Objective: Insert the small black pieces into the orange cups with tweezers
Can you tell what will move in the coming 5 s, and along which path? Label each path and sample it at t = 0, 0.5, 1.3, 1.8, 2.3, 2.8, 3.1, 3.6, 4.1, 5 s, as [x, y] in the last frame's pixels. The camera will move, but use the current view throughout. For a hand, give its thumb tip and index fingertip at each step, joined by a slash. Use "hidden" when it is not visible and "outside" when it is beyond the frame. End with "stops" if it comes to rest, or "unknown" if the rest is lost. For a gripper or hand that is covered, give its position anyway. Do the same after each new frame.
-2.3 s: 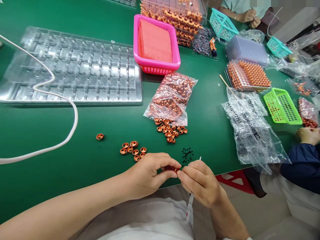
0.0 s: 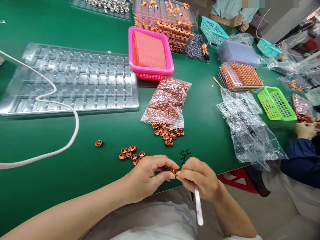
metal tweezers: [198, 200] [192, 201] [188, 202] [215, 202] [216, 177] [218, 181] [222, 187] [217, 184] [215, 181] [214, 175]
orange cup: [175, 171] [175, 172] [175, 173] [177, 173] [145, 150] [134, 148] [128, 146] [118, 143] stops
orange cup: hidden hidden hidden hidden hidden hidden hidden hidden [167, 142] [170, 165]
left hand: [173, 173]/[178, 173] [174, 174]/[179, 175] [173, 174]/[179, 176] [178, 179]/[178, 172] [143, 151]/[148, 153] [130, 144]/[129, 149] [121, 142]/[119, 142] [166, 145]/[165, 143] [165, 144]/[167, 143] [167, 167]/[169, 167]
right hand: [181, 177]/[177, 178] [182, 181]/[176, 178] [178, 179]/[174, 181] [191, 177]/[192, 177] [202, 172]/[200, 168] [204, 172]/[202, 170] [206, 175]/[205, 172] [201, 173]/[200, 171] [202, 172]/[197, 169] [216, 175]/[200, 170]

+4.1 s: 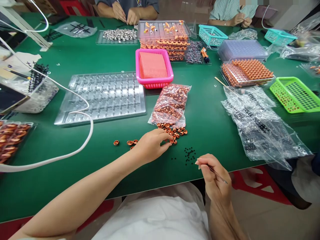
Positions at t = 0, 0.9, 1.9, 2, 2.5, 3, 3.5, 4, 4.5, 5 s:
metal tweezers: [217, 175] [215, 169] [214, 172] [215, 171] [212, 169] [211, 170] [211, 171] [198, 172] [195, 173] [194, 174]
orange cup: [171, 141] [173, 161] [170, 155] [170, 154] [170, 153] [170, 155] [170, 155] [172, 159] stops
left hand: [169, 142]/[171, 142] [170, 162]/[172, 163] [171, 158]/[171, 157] [170, 157]/[173, 156] [170, 156]/[173, 154] [172, 158]/[172, 155] [172, 158]/[172, 156] [173, 162]/[170, 160] [173, 161]/[170, 159] [170, 160]/[176, 156]
right hand: [204, 166]/[199, 164] [216, 169]/[201, 165] [203, 169]/[202, 166] [203, 169]/[202, 166] [201, 166]/[199, 163] [201, 167]/[198, 164] [201, 167]/[198, 165] [185, 168]/[184, 165] [181, 168]/[179, 164] [181, 168]/[179, 164]

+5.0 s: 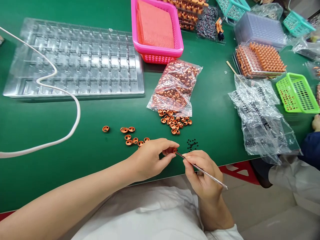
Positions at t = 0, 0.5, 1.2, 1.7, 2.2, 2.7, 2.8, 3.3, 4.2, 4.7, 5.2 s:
metal tweezers: [202, 171] [203, 171] [201, 174] [201, 175] [203, 180] [193, 181] [193, 181] [192, 186] [193, 187] [195, 187] [192, 184]
orange cup: [174, 150] [174, 150] [174, 150] [174, 150] [176, 153] [178, 159] [178, 160] stops
left hand: [173, 152]/[179, 148] [173, 151]/[176, 151] [173, 152]/[176, 152] [173, 152]/[175, 151] [176, 155]/[178, 155] [175, 160]/[180, 161] [176, 160]/[180, 162] [176, 163]/[181, 164] stops
right hand: [186, 163]/[186, 160] [187, 163]/[186, 161] [186, 166]/[185, 162] [186, 165]/[184, 162] [197, 165]/[190, 156] [184, 170]/[176, 167] [185, 170]/[176, 167] [186, 174]/[178, 170] [186, 174]/[177, 170] [184, 173]/[177, 171] [182, 170]/[177, 171]

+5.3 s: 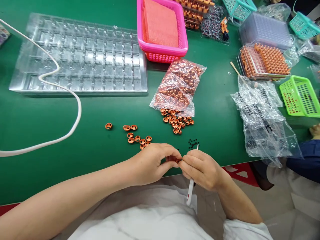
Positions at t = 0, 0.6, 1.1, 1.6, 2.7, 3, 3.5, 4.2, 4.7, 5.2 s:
metal tweezers: [191, 183] [196, 182] [192, 186] [191, 186] [219, 177] [221, 179] [220, 165] [220, 169] [228, 174] [228, 164]
orange cup: [178, 161] [180, 161] [179, 162] [179, 162] [182, 162] [182, 162] [150, 135] hidden hidden hidden
left hand: [176, 162]/[180, 164] [177, 160]/[182, 162] [178, 161]/[182, 164] [178, 161]/[182, 166] [182, 165]/[183, 161] [182, 164]/[184, 161] [146, 134]/[150, 137] [172, 130]/[175, 133] [172, 132]/[174, 131] [173, 133]/[173, 137]
right hand: [183, 168]/[177, 168] [187, 170]/[180, 165] [189, 174]/[178, 167] [188, 175]/[177, 169] [198, 160]/[200, 161] [200, 162]/[202, 162] [209, 160]/[206, 157] [210, 163]/[207, 161] [220, 169]/[208, 162] [233, 166]/[218, 154]

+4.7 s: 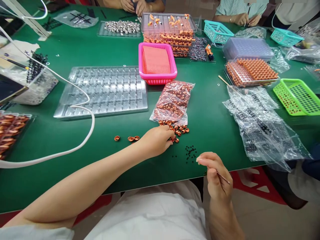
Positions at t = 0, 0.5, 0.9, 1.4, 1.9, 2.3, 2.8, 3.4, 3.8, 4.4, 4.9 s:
metal tweezers: [219, 174] [218, 164] [217, 161] [214, 168] [212, 168] [210, 168] [211, 168] [209, 169] [210, 167] [209, 168] [207, 169]
orange cup: hidden [170, 141] [171, 152] stops
left hand: [170, 140]/[172, 139] [170, 141]/[171, 145] [169, 151]/[174, 151] [170, 151]/[172, 151] [171, 150]/[174, 148] [170, 150]/[173, 149] stops
right hand: [211, 170]/[200, 164] [224, 166]/[208, 156] [209, 160]/[209, 157] [205, 167]/[206, 163] [203, 167]/[202, 163] [201, 167]/[199, 163] [202, 167]/[200, 163] [199, 167]/[197, 164] [201, 165]/[198, 162] [200, 166]/[198, 163] [199, 167]/[195, 164]

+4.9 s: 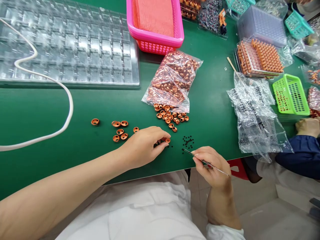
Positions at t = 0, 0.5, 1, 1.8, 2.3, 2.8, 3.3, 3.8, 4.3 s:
metal tweezers: [206, 163] [206, 162] [207, 161] [204, 162] [197, 164] [195, 168] [192, 171] [199, 169] [198, 167]
orange cup: [168, 140] [168, 140] [168, 140] [171, 145] [170, 146] stops
left hand: [166, 141]/[169, 141] [166, 141]/[169, 141] [166, 142]/[169, 142] [170, 147]/[173, 145] [170, 146]/[173, 146] [170, 147]/[172, 147] [170, 147]/[172, 148] [172, 148]/[174, 148] [172, 149]/[175, 148]
right hand: [196, 159]/[195, 158] [196, 159]/[193, 158] [196, 156]/[194, 157] [189, 156]/[192, 156] [184, 157]/[183, 157] [181, 158]/[179, 158] [180, 161]/[176, 161] [186, 161]/[185, 160] [185, 159]/[185, 160]

